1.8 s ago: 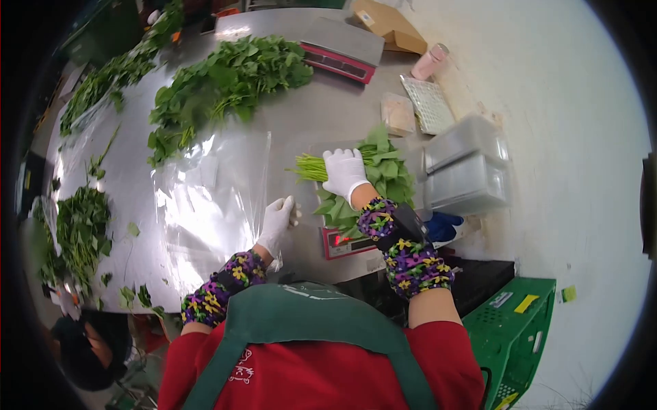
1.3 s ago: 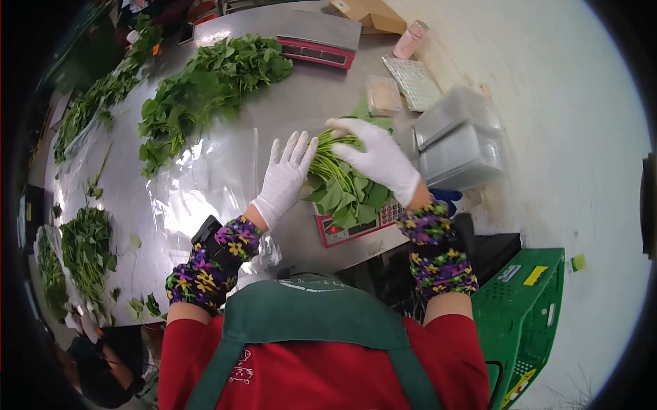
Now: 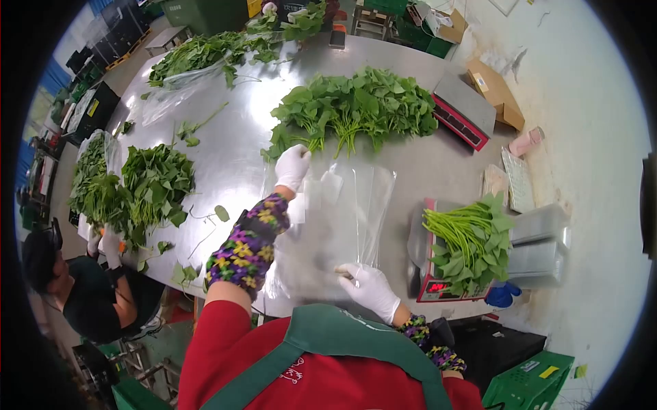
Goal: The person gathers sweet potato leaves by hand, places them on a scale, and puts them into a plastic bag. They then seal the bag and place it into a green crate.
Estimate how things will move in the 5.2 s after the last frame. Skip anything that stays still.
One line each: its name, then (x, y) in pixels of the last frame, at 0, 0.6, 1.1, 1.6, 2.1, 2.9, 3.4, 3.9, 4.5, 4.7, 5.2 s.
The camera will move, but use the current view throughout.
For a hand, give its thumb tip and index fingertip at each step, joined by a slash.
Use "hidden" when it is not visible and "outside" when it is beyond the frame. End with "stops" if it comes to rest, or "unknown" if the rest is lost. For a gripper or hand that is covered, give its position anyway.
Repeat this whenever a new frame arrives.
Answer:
small handful of sweet potato leaves: hidden (350, 121) (371, 116) (356, 188) (400, 252) (401, 262) (403, 297) (437, 266) (467, 239) hidden hidden
left hand: (308, 152)/(306, 153) (358, 147)/(344, 143) (356, 132)/(359, 131) (333, 186)/(339, 169) (361, 240)/(357, 213) (405, 246)/(412, 238) (410, 262)/(414, 263) (435, 211)/(445, 219) (458, 240)/(473, 213) (445, 246)/(459, 221) (433, 244)/(451, 219)
right hand: (341, 279)/(339, 271) (348, 267)/(349, 259) (361, 267)/(362, 258) (337, 269)/(335, 244) (399, 240)/(406, 231) (427, 238)/(427, 220) (409, 260)/(412, 238) (420, 274)/(444, 247) (463, 243)/(468, 224) (464, 244)/(470, 224) (465, 291)/(470, 284)

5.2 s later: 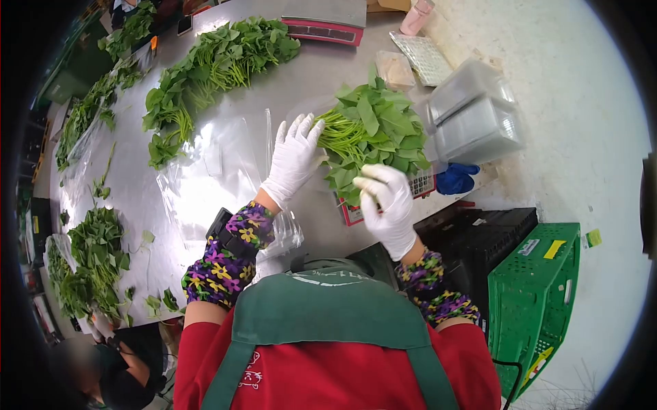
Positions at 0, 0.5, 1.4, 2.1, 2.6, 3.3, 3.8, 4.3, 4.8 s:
small handful of sweet potato leaves: hidden hidden (168, 112) (158, 110) (153, 112) (219, 149) (221, 161) (220, 154) (187, 187)
left hand: (321, 156)/(321, 121) (312, 150)/(311, 121) (183, 123)/(178, 126) (163, 120)/(170, 117) (173, 118)/(178, 114) (244, 199)/(256, 188) (240, 216)/(252, 205) (191, 250)/(196, 239) (232, 234)/(223, 218)
right hand: (365, 190)/(360, 180) (331, 236)/(326, 229) (280, 232)/(273, 228) (271, 224)/(267, 220) (274, 234)/(270, 230) (245, 179)/(244, 181) (231, 198)/(230, 204) (235, 189)/(229, 198) (205, 218)/(204, 222)

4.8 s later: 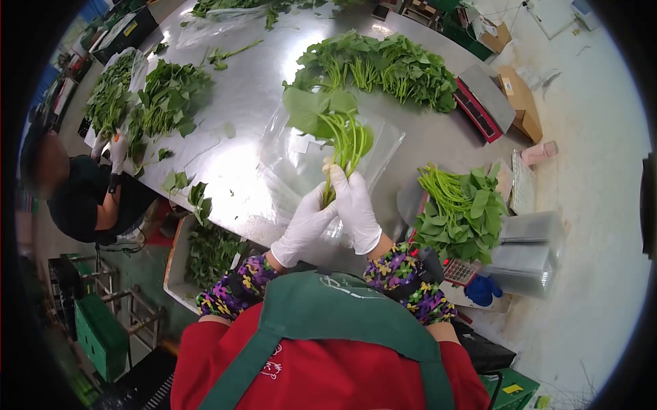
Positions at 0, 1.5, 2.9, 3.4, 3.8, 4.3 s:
small handful of sweet potato leaves: (339, 133) (318, 156) (485, 223) (504, 198) (475, 191) hidden
left hand: (339, 197)/(339, 180) (309, 187)/(307, 176) (431, 203)/(440, 194) (447, 181)/(467, 158) (444, 209)/(467, 178) (435, 207)/(463, 180)
right hand: (336, 168)/(325, 169) (314, 183)/(320, 183) (458, 236)/(468, 209) (475, 216)/(489, 188) (453, 203)/(464, 182) (486, 204)/(488, 191)

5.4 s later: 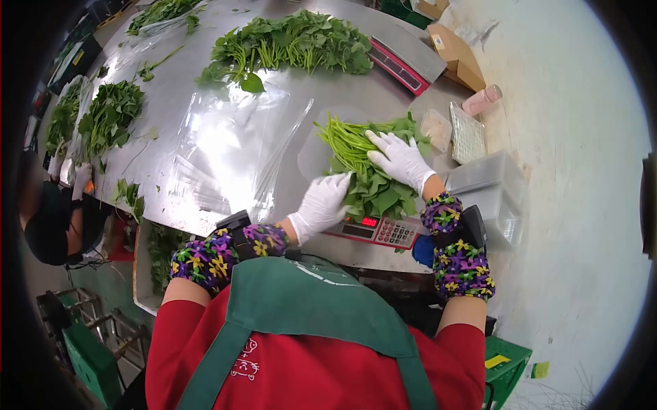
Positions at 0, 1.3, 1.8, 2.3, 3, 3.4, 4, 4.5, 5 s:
large bunch of sweet potato leaves: (375, 167) (378, 170) (381, 178) (377, 184) (385, 182) (378, 179) (377, 167) (337, 182) (290, 237)
translucent plastic wrapping sheet: (318, 159) (318, 159) (379, 184) (375, 188) (383, 193) (374, 196) (370, 176) (313, 185) (270, 234)
left hand: (346, 203)/(348, 176) (342, 208)/(345, 203) (353, 184)/(358, 177) (353, 188)/(360, 183) (369, 172)/(371, 162) (369, 174)/(365, 166) (249, 156)/(248, 150) (237, 183)/(234, 178) (255, 191)/(251, 188)
right hand: (369, 158)/(371, 132) (362, 179)/(366, 139) (370, 171)/(374, 138) (388, 143)/(384, 127) (394, 149)/(386, 165) (377, 216)/(371, 184) (385, 190)/(392, 161) (338, 214)/(352, 175) (294, 271)/(306, 236)

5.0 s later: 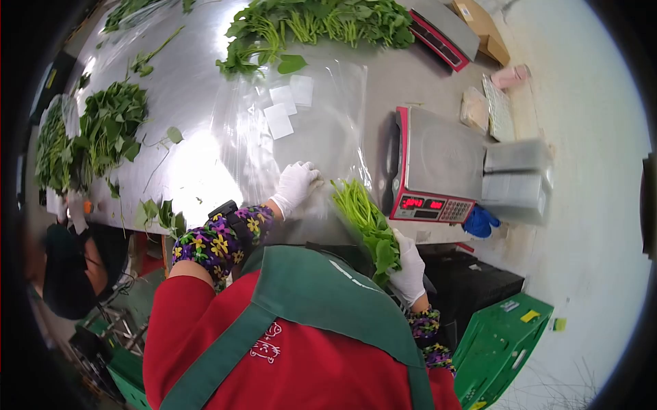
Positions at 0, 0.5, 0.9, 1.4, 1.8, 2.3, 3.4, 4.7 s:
large bunch of sweet potato leaves: (370, 228) (360, 226) (341, 187) (386, 101) (356, 101) (370, 103) (349, 73) (351, 75)
translucent plastic wrapping sheet: (362, 233) (355, 234) (343, 199) (382, 131) (371, 125) (388, 142) (411, 56) (474, 176)
clear plastic bag with label: (298, 143) (317, 149) (320, 152) (376, 94) (340, 106) (353, 110) (339, 79) (347, 62)
left hand: (321, 183)/(315, 180) (348, 189)/(344, 187) (385, 217)/(384, 212) (359, 165)/(361, 160) (332, 133)/(391, 145) (347, 142)/(371, 148) (337, 44)/(313, 34) outside
right hand: (384, 261)/(397, 229) (371, 256)/(386, 222) (362, 237)/(375, 211) (375, 140)/(392, 119) (364, 125)/(375, 89) (426, 193)/(437, 169) (492, 61)/(490, 51) (487, 201)/(505, 172)

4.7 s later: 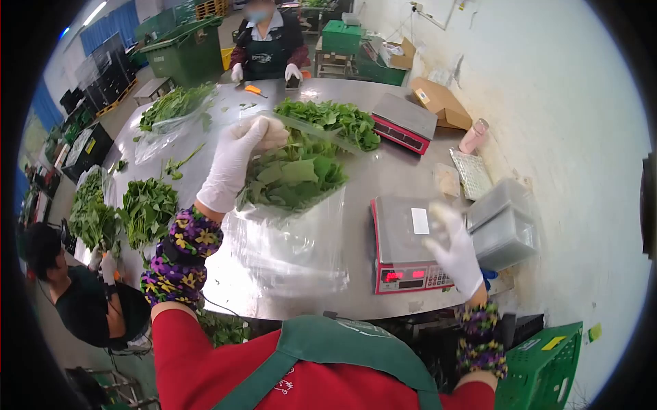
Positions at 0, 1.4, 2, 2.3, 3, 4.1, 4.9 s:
large bunch of sweet potato leaves: (293, 179) (412, 228) (412, 228) (413, 230) (413, 230) (407, 226) (411, 230)
clear plastic bag with label: (295, 172) (410, 232) (412, 232) (412, 234) (412, 234) (407, 229) (410, 235)
left hand: (264, 120)/(277, 127) (361, 286)/(372, 279) (374, 265)/(377, 273) (371, 264)/(379, 270) (374, 268)/(378, 267) (373, 265)/(378, 270) (350, 234)/(362, 211)
right hand: (426, 244)/(431, 214) (393, 237)/(405, 216) (382, 278)/(385, 274) (383, 271)/(385, 269) (370, 288)/(377, 287) (370, 273)/(374, 271) (437, 337)/(439, 324)

